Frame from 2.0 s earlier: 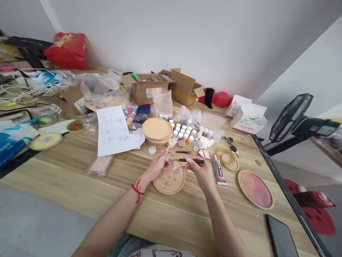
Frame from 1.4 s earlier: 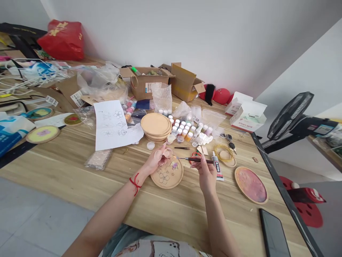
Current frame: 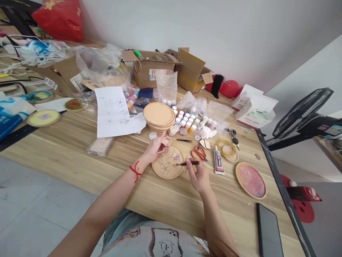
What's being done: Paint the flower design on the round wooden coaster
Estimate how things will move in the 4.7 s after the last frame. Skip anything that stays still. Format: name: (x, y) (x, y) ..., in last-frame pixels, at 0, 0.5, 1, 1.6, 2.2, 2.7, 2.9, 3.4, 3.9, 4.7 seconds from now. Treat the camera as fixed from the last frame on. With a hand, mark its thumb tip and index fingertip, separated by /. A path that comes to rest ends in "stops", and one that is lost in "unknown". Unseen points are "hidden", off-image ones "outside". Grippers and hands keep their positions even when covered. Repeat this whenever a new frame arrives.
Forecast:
dark-handled palette knife: (189, 163) (183, 158) (186, 160) stops
right hand: (187, 161)/(184, 164) (180, 157)/(178, 162) (184, 158)/(182, 162) stops

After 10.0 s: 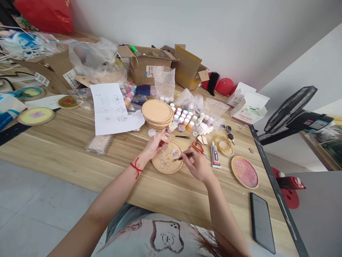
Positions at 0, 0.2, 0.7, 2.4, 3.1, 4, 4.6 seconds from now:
dark-handled palette knife: (184, 157) (184, 156) (184, 156) (205, 146) (216, 133) (215, 136) (209, 134)
small clear plastic paint cup: (166, 138) (166, 138) (165, 138) (169, 138) (188, 121) (187, 127) (186, 122)
left hand: (166, 130)/(166, 139) (166, 130)/(166, 138) (166, 130)/(167, 138) (170, 130)/(171, 140) (196, 104)/(192, 125) (198, 116)/(189, 126) (196, 114)/(189, 122)
right hand: (182, 155)/(181, 159) (183, 154)/(182, 158) (183, 154)/(182, 158) (209, 144)/(202, 146) (213, 129)/(206, 140) (220, 124)/(205, 140) (213, 122)/(199, 137)

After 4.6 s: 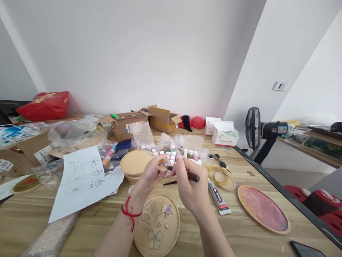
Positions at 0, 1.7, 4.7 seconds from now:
dark-handled palette knife: (182, 173) (179, 172) (176, 177)
right hand: (179, 159)/(174, 180) (176, 158)/(172, 179) (171, 167)/(173, 186)

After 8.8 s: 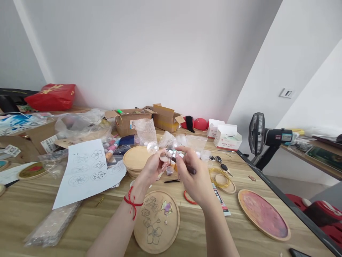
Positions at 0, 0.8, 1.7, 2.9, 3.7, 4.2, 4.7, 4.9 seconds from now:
dark-handled palette knife: (182, 164) (186, 156) (196, 153) (197, 151) (198, 159) (179, 175) (180, 176) (190, 168)
small clear plastic paint cup: (165, 158) (169, 159) (177, 162) (178, 163) (179, 166) (173, 166) (173, 166) (173, 163)
left hand: (170, 154)/(168, 157) (171, 152)/(173, 158) (177, 154)/(181, 158) (180, 159)/(182, 160) (182, 162)/(183, 161) unknown
right hand: (177, 159)/(174, 153) (178, 153)/(178, 155) (196, 149)/(195, 150) (198, 143)/(192, 148) (189, 155)/(188, 163) (162, 176)/(167, 159) (165, 176)/(166, 164) (173, 166)/(174, 160)

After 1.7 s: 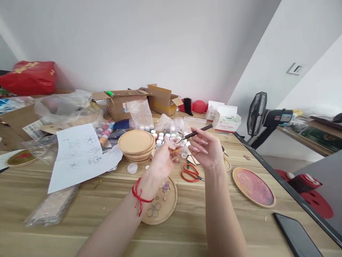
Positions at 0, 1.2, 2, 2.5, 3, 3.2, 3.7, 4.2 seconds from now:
dark-handled palette knife: (194, 133) (195, 131) (196, 140) (176, 156) (177, 157) (187, 149) (192, 144) (191, 141)
left hand: (173, 136)/(178, 140) (176, 140)/(178, 141) (179, 143)/(180, 142) unknown
right hand: (195, 129)/(193, 130) (197, 121)/(189, 128) (187, 135)/(185, 144) (157, 158)/(163, 141) (160, 158)/(162, 146) (169, 147)/(170, 141) (179, 135)/(185, 139) (176, 137)/(181, 142)

